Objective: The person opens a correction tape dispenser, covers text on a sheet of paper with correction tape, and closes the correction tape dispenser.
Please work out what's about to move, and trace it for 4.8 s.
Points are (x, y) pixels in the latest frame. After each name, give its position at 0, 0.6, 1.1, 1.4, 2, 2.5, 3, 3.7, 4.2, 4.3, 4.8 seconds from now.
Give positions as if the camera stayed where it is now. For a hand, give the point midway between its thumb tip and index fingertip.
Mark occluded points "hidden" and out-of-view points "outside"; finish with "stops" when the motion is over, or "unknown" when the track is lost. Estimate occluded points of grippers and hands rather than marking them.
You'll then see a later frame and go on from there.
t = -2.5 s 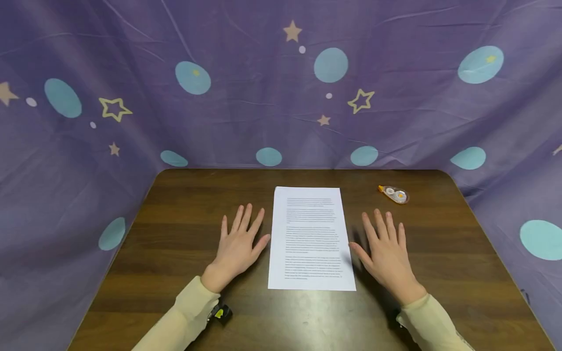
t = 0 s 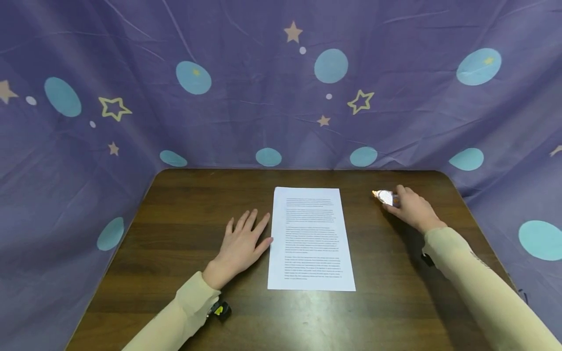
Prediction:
orange and clear correction tape dispenser: (386, 198) (360, 215) (341, 217) (332, 220) (323, 227) (323, 226) (322, 224) (320, 226) (312, 202) (311, 200) (298, 193)
right hand: (385, 203) (357, 216) (338, 220) (328, 223) (318, 229) (318, 228) (317, 226) (313, 228) (303, 205) (301, 201) (289, 196)

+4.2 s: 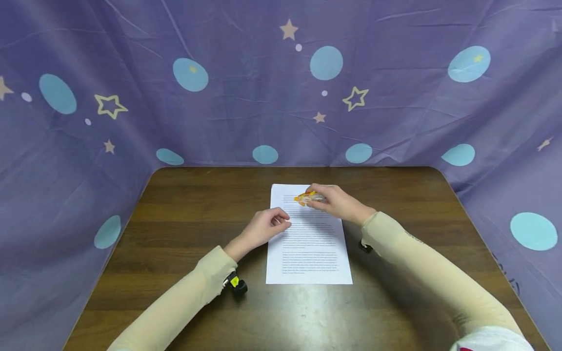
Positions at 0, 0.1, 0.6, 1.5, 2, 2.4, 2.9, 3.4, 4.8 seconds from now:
orange and clear correction tape dispenser: (309, 198) (308, 196) (295, 190) (291, 191) (294, 192) (300, 192) (308, 192) (322, 192) (336, 192)
left hand: (284, 223) (279, 219) (277, 206) unknown
right hand: (300, 201) (298, 198) (286, 193) (283, 194) (288, 194) (294, 194) (303, 196) (315, 196) (329, 196)

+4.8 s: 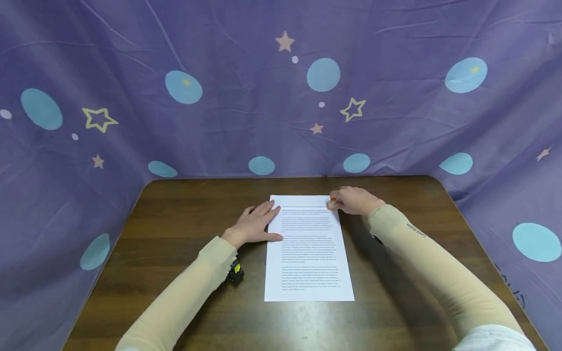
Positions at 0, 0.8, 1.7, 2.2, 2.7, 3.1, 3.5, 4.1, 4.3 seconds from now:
orange and clear correction tape dispenser: (335, 203) (293, 204) (288, 205) (297, 205) (305, 204) (314, 204) (322, 204) (335, 204) (337, 204)
right hand: (328, 206) (286, 207) (282, 207) (290, 208) (299, 208) (307, 209) (316, 208) (329, 207) (332, 207)

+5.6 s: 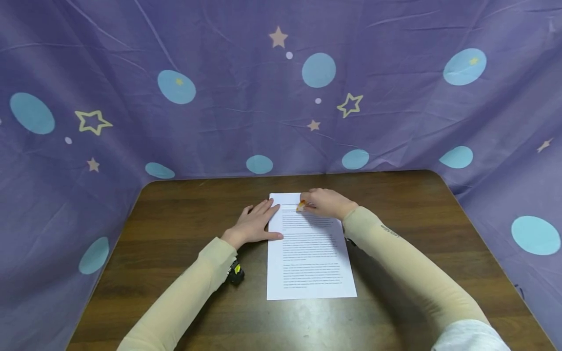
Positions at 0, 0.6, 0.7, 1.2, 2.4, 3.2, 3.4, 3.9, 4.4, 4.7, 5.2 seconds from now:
orange and clear correction tape dispenser: (303, 205) (296, 206) (294, 206) (292, 206) (302, 205) (317, 205) (321, 205) (325, 206) (327, 205) (329, 203) (323, 204)
right hand: (298, 209) (289, 210) (288, 210) (288, 210) (301, 208) (315, 208) (319, 207) (323, 207) (324, 209) (323, 207) (315, 208)

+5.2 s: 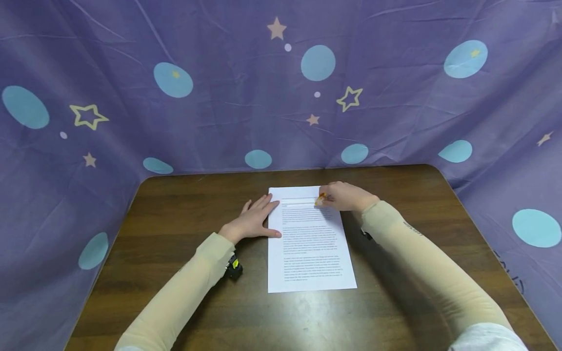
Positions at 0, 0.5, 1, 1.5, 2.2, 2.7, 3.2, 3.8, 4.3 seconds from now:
orange and clear correction tape dispenser: (322, 199) (308, 202) (298, 203) (286, 204) (289, 204) (299, 203) (300, 203) (305, 200) (305, 203)
right hand: (314, 204) (300, 207) (291, 208) (280, 209) (284, 209) (295, 208) (295, 210) (298, 205) (297, 210)

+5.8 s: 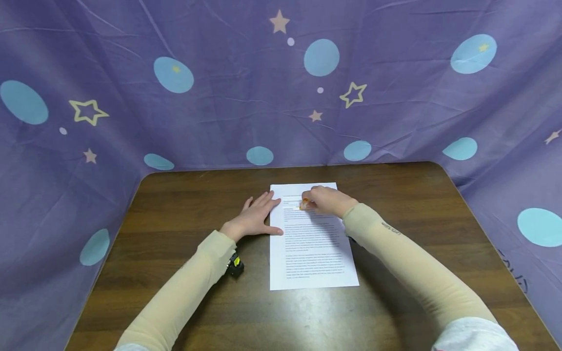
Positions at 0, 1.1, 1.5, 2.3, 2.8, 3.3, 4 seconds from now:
orange and clear correction tape dispenser: (306, 203) (330, 202) (336, 202) (320, 199) (296, 201) (290, 204) (289, 205)
right hand: (301, 208) (324, 208) (332, 206) (314, 203) (290, 206) (284, 209) (286, 209)

